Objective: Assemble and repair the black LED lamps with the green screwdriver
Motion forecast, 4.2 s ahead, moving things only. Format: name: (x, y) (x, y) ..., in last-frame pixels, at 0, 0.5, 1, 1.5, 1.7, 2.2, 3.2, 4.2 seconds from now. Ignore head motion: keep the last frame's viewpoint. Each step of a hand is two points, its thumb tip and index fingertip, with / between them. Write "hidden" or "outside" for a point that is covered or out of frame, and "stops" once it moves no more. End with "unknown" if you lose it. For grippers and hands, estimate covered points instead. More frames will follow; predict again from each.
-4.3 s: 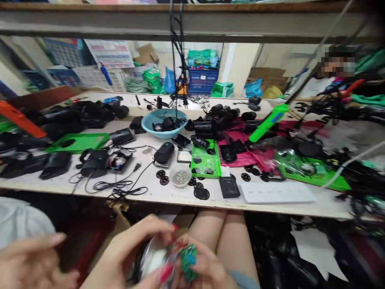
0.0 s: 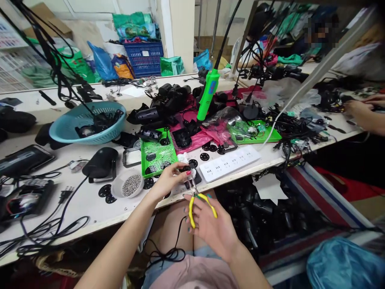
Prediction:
yellow-handled pliers: (198, 201) (195, 192) (195, 195) (188, 197) (190, 199) (187, 196) (187, 195) (179, 189)
green electric screwdriver: (208, 95) (208, 95) (208, 95) (208, 95) (208, 95) (208, 95) (208, 95) (201, 136)
left hand: (191, 171)/(190, 167) (195, 178)/(192, 170) (189, 187)/(190, 173) (180, 201)/(206, 219) (184, 197)/(210, 219) (185, 197)/(202, 210) (190, 196)/(191, 204) (187, 188)/(186, 196)
right hand: (207, 194)/(187, 197) (199, 186)/(187, 190) (195, 187)/(190, 187) (193, 190)/(178, 194) (196, 192)/(181, 196) (189, 188)/(178, 196) (220, 130)/(219, 126) (185, 133)/(180, 139)

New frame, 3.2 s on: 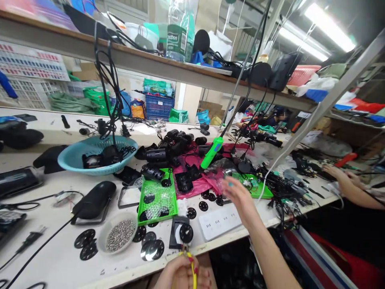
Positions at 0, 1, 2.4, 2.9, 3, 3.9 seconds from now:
yellow-handled pliers: (189, 258) (181, 248) (184, 248) (184, 247) stops
green electric screwdriver: (212, 153) (217, 190) (215, 190) (214, 187) (215, 187) (201, 203)
left hand: (192, 260)/(193, 274) (191, 248)/(188, 260) (193, 249)/(188, 262) (192, 248)/(188, 262) (192, 247)/(188, 262) (188, 240)/(188, 261)
right hand: (228, 185)/(225, 180) (204, 187)/(197, 190) (221, 185)/(197, 190) (219, 185)/(196, 184) (220, 186)/(196, 186) (199, 198)/(192, 204)

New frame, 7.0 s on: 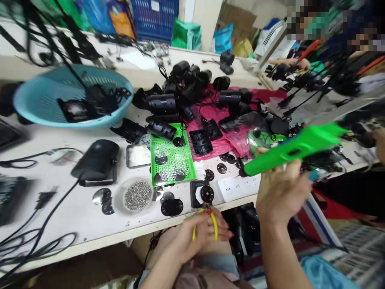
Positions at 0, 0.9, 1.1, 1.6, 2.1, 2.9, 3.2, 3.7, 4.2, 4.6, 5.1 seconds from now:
yellow-handled pliers: (205, 216) (209, 215) (217, 221) (210, 287) outside outside outside outside outside outside outside
green electric screwdriver: (292, 151) (295, 138) stops
white lamp module with black disc and circuit board: (205, 193) (204, 198) (206, 198) (152, 257) (159, 284) outside outside outside outside outside (190, 284)
left hand: (211, 212)/(220, 219) (198, 219)/(196, 201) (203, 210)/(206, 194) outside/(149, 240) outside/(148, 276) outside outside outside outside outside outside/(199, 278)
right hand: (301, 172)/(298, 145) (205, 232)/(206, 205) (213, 242)/(207, 212) outside/(193, 281) outside outside outside outside outside outside outside

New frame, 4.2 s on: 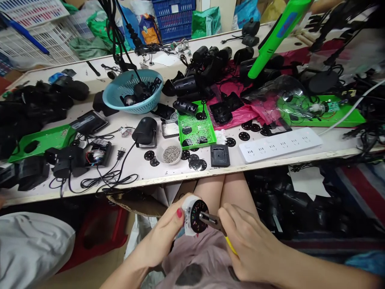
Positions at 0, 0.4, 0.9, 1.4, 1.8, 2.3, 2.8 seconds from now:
yellow-handled pliers: (224, 233) (228, 222) (232, 221) (231, 224) (235, 216) (232, 211) (236, 213)
white lamp module with black disc and circuit board: (194, 215) (203, 204) (206, 198) (205, 201) (208, 210) (208, 193) (213, 192)
left hand: (181, 208)/(198, 214) (198, 198)/(204, 206) (209, 205)/(213, 189) (205, 202)/(211, 203) (206, 192)/(205, 214) (216, 202)/(210, 182) (219, 202)/(216, 178)
right hand: (232, 240)/(217, 227) (233, 231)/(221, 221) (232, 238)/(214, 212) (231, 239)/(213, 212) (239, 222)/(231, 219) (238, 233)/(221, 214) (238, 230)/(219, 205)

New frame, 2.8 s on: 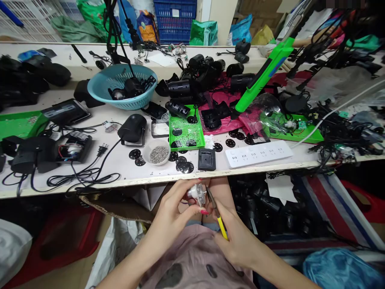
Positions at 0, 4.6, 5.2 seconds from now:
yellow-handled pliers: (218, 216) (209, 137) (209, 137)
right hand: (219, 233)/(203, 208) (220, 174)/(217, 177) (213, 165)/(210, 154)

